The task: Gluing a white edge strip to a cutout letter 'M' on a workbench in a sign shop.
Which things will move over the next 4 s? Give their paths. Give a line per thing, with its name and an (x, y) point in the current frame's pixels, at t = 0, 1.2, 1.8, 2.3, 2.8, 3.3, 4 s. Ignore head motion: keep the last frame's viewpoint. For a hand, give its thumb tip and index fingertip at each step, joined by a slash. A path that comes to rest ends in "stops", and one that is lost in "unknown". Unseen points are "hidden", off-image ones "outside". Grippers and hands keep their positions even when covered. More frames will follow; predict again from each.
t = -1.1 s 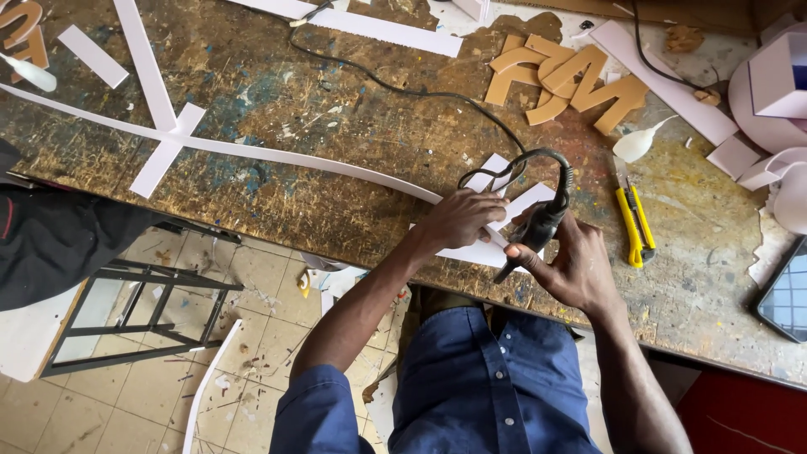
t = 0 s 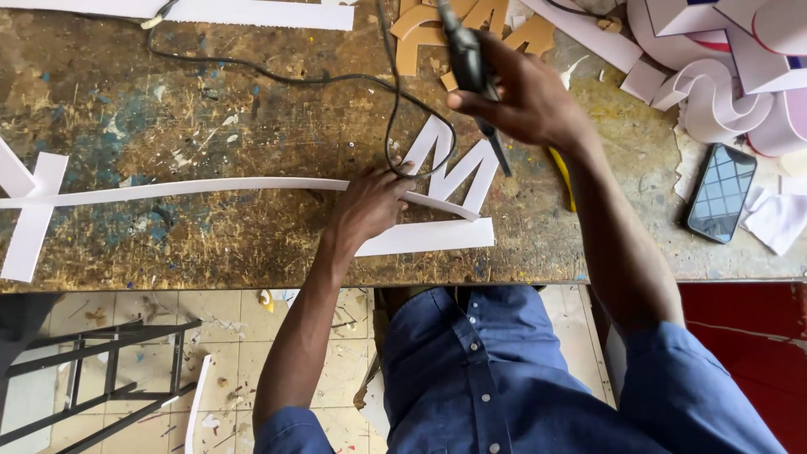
black electric heating iron: (474, 83) (499, 90) (499, 90) (499, 90) (499, 90) (499, 90) hidden
long white edge strip: (233, 183) (223, 238) (244, 236) (250, 236) (267, 216) (276, 208) (289, 208)
white cutout letter M: (448, 170) (429, 260) (433, 260) (431, 259) (432, 261) stops
left hand: (399, 201)/(411, 190) (408, 236)/(423, 226) (409, 235)/(427, 224) (412, 234)/(421, 232) (429, 237)/(428, 236) (442, 235)/(443, 236) (442, 233)/(441, 240)
right hand: (451, 100)/(460, 38) (432, 209)/(406, 207) (473, 237)/(463, 210) (470, 234)/(468, 222) (475, 247)/(469, 231) (476, 244)/(470, 232) (496, 236)/(481, 213)

